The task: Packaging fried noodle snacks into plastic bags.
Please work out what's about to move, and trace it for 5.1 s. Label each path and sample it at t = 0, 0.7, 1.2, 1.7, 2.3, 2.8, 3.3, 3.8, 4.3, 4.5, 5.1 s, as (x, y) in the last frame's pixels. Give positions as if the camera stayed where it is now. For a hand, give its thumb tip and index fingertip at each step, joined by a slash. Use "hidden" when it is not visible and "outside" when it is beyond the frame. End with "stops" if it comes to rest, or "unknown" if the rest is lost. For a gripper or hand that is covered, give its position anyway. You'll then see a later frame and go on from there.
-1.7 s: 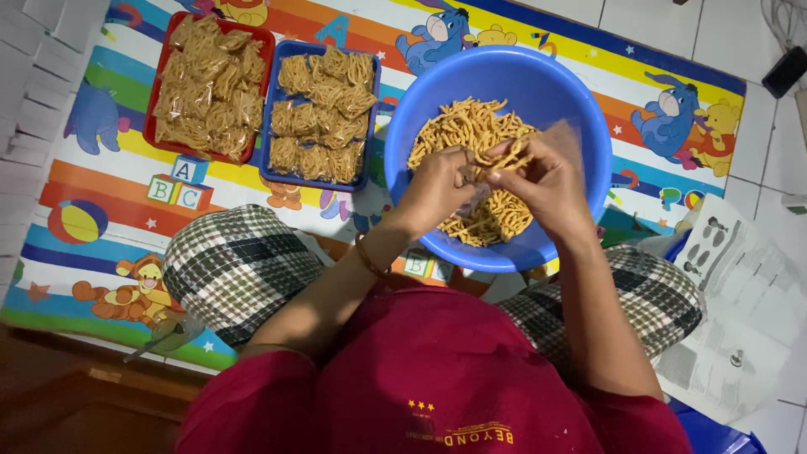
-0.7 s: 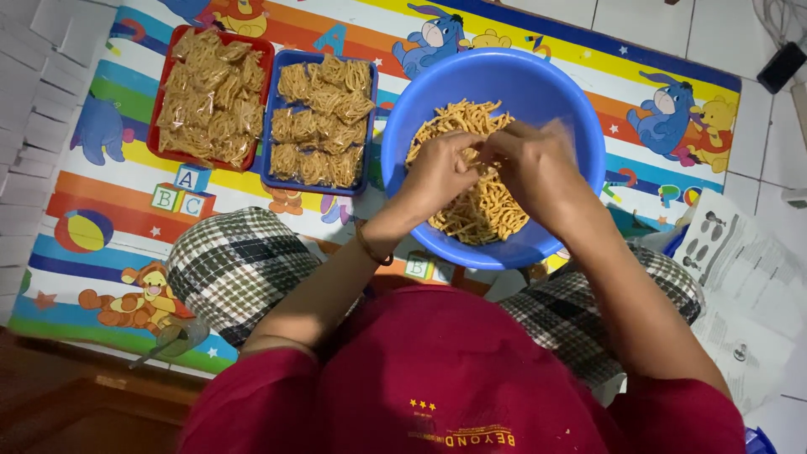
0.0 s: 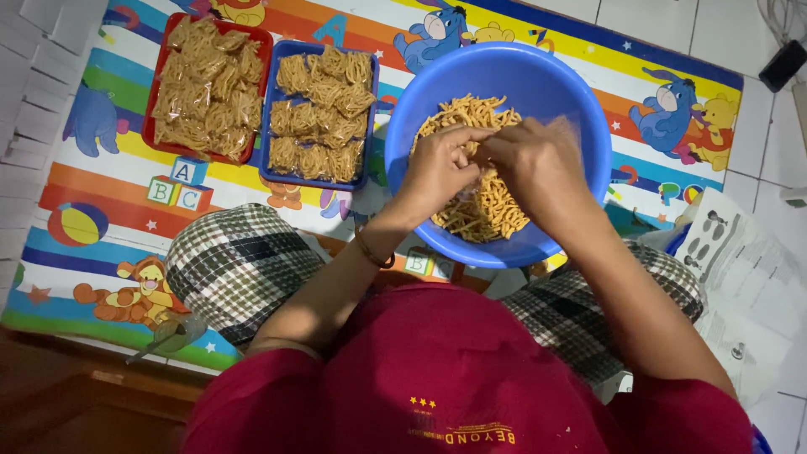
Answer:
clear plastic snack bag: (478, 177) (473, 149) (473, 160) (476, 157) (485, 162) (485, 168) (482, 175) (477, 167) (472, 161) (471, 159) (473, 154)
handful of fried noodles: hidden hidden hidden hidden (562, 149) (504, 150) hidden hidden hidden hidden hidden
right hand: (498, 150)/(488, 156) (497, 237)/(494, 201) (499, 233)/(491, 204) (502, 231)/(493, 206) (532, 171)/(540, 152) (500, 162)/(503, 143) (495, 175)/(479, 159) (499, 158)/(480, 146) (496, 144)/(478, 140) (502, 149)/(486, 144) (494, 155)/(488, 146)

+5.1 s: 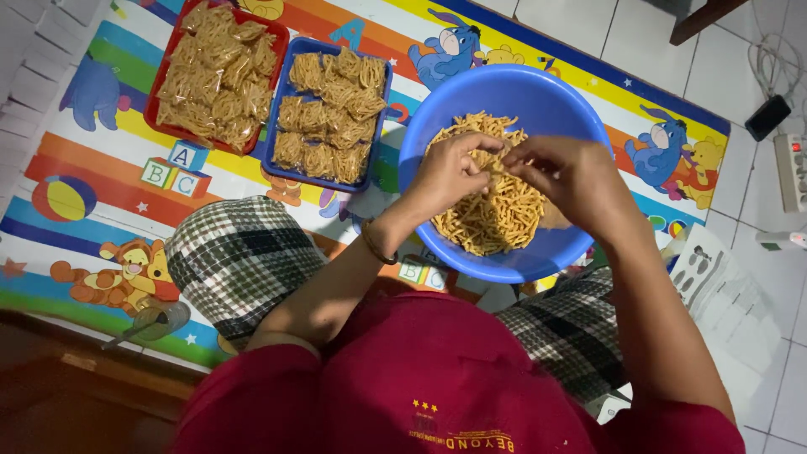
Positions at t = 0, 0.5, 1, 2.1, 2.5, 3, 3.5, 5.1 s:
clear plastic snack bag: (492, 169) (491, 170) (483, 159) (483, 150) (496, 151) (489, 154) (492, 175) (491, 183)
left hand: (482, 175)/(499, 144) (482, 175)/(494, 138) (468, 123)/(460, 97) (447, 136)/(464, 128) (459, 152)/(470, 137) (454, 145)/(469, 134) (467, 152)/(482, 146) (494, 204)/(501, 165)
right hand: (516, 172)/(511, 164) (502, 159)/(510, 145) (519, 157)/(520, 153) (554, 196)/(564, 165) (574, 231)/(579, 189) (587, 266)/(582, 215) (520, 196)/(525, 163) (512, 199)/(514, 194)

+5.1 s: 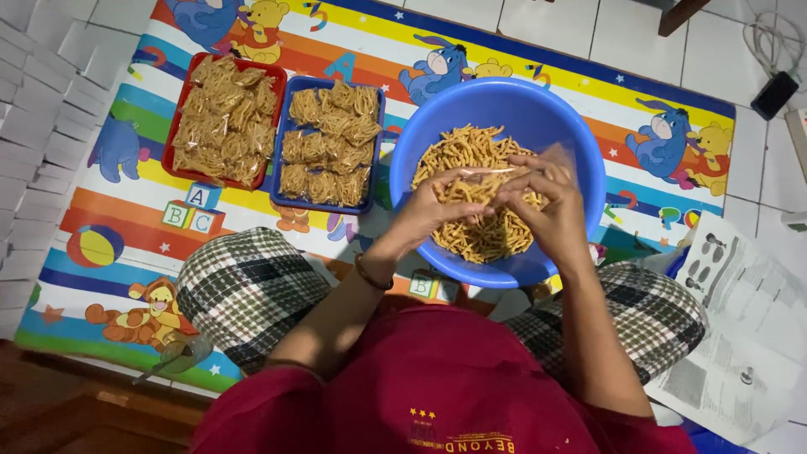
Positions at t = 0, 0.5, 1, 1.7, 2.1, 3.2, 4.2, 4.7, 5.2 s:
clear plastic snack bag: (475, 188) (466, 154) (435, 152) (448, 151) (463, 155) (442, 148) (457, 159) (436, 132) (444, 141)
left hand: (480, 208)/(484, 169) (443, 161)/(449, 140) (422, 156)/(428, 134) (440, 161)/(437, 138) (454, 175)/(450, 141) (438, 166)/(434, 131) (454, 176)/(449, 143) (430, 155)/(421, 120) (439, 164)/(430, 129)
right hand: (498, 201)/(499, 195) (795, 334)/(776, 342) (509, 240)/(489, 221) (504, 174)/(505, 172) (547, 150)/(552, 140) (492, 166)/(483, 159) (493, 145)/(492, 135) (461, 193)/(457, 175) (516, 165)/(515, 152)

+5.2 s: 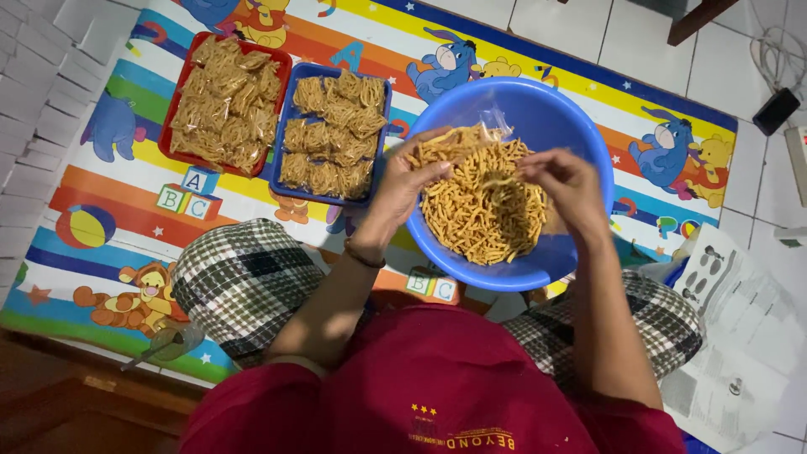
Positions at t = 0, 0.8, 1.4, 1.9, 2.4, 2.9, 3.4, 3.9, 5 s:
clear plastic snack bag: (455, 143) (471, 173) (466, 147) (478, 151) (490, 166) (476, 158) (466, 152) (473, 159) (472, 177)
fried noodle stick: hidden hidden hidden (509, 177) (528, 154) hidden hidden hidden hidden
left hand: (449, 166)/(441, 130) (473, 191)/(475, 155) (437, 144)/(454, 128) (460, 167)/(460, 131) (474, 188)/(475, 150) (464, 176)/(465, 143) (452, 167)/(451, 145) (460, 183)/(455, 145) (468, 199)/(468, 162)
right hand: (526, 171)/(526, 158) (504, 161)/(523, 113) (493, 188)/(496, 186) (529, 178)/(526, 172) (541, 158)/(545, 146) (516, 154)/(521, 145) (522, 180)/(531, 177) (529, 175)/(531, 166) (501, 167)/(520, 153)

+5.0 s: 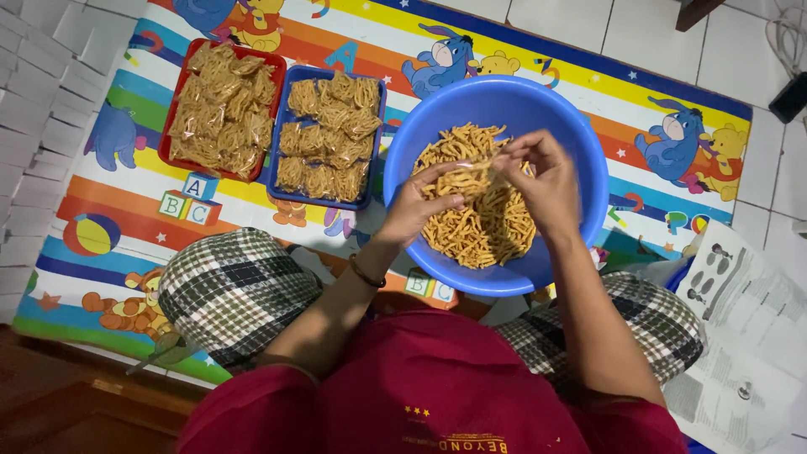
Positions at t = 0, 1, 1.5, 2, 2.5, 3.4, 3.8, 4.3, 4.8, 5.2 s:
clear plastic snack bag: (464, 178) (423, 146) (426, 146) (452, 161) (462, 171) (443, 149) (453, 151) (452, 170) (457, 159) (460, 168)
fried noodle stick: hidden hidden hidden (524, 135) (486, 151) hidden hidden hidden hidden hidden
fried noodle stick: hidden hidden hidden hidden hidden hidden (526, 122) (461, 151) hidden hidden
left hand: (461, 199)/(460, 162) (427, 167)/(414, 131) (430, 168)/(419, 132) (449, 185)/(439, 147) (455, 196)/(448, 161) (439, 174)/(428, 146) (448, 178)/(438, 146) (459, 190)/(451, 157) (431, 163)/(457, 146) (436, 155)/(453, 145)
right hand: (492, 167)/(511, 152) (489, 180)/(492, 173) (476, 173)/(481, 170) (530, 143)/(543, 133) (496, 160)/(502, 148) (508, 136)/(508, 130) (538, 128)/(550, 118) (470, 157)/(473, 145) (469, 159)/(470, 153) (499, 179)/(497, 173)

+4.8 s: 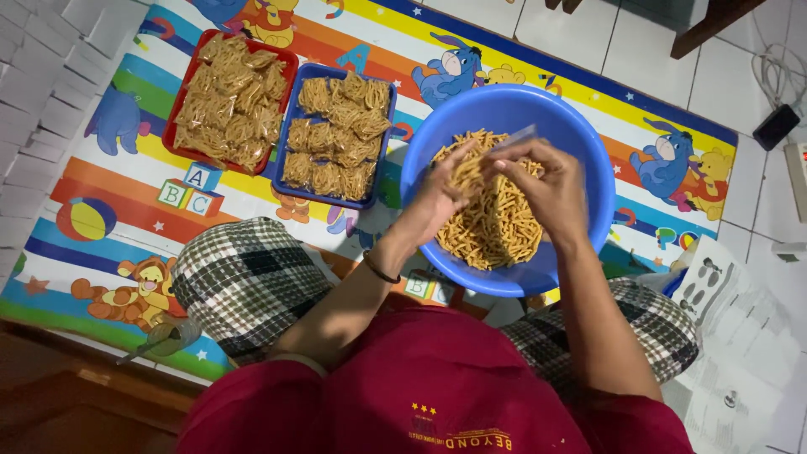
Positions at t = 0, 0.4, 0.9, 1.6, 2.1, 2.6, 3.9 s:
clear plastic snack bag: (479, 164) (481, 173) (479, 162) (473, 153) (487, 168) (489, 189) (480, 164)
fried noodle stick: hidden hidden hidden hidden (563, 165) (505, 178) hidden
left hand: (452, 167)/(478, 152) (456, 159)/(473, 151) (440, 147)/(467, 135) (443, 150)/(449, 138) (471, 189)/(472, 149) (484, 206)/(486, 168) (471, 185)/(466, 144)
right hand: (493, 165)/(495, 159) (520, 186)/(518, 181) (546, 172)/(540, 156) (492, 223)/(493, 212) (578, 173)/(587, 163) (513, 184)/(527, 176) (509, 212)/(508, 202)

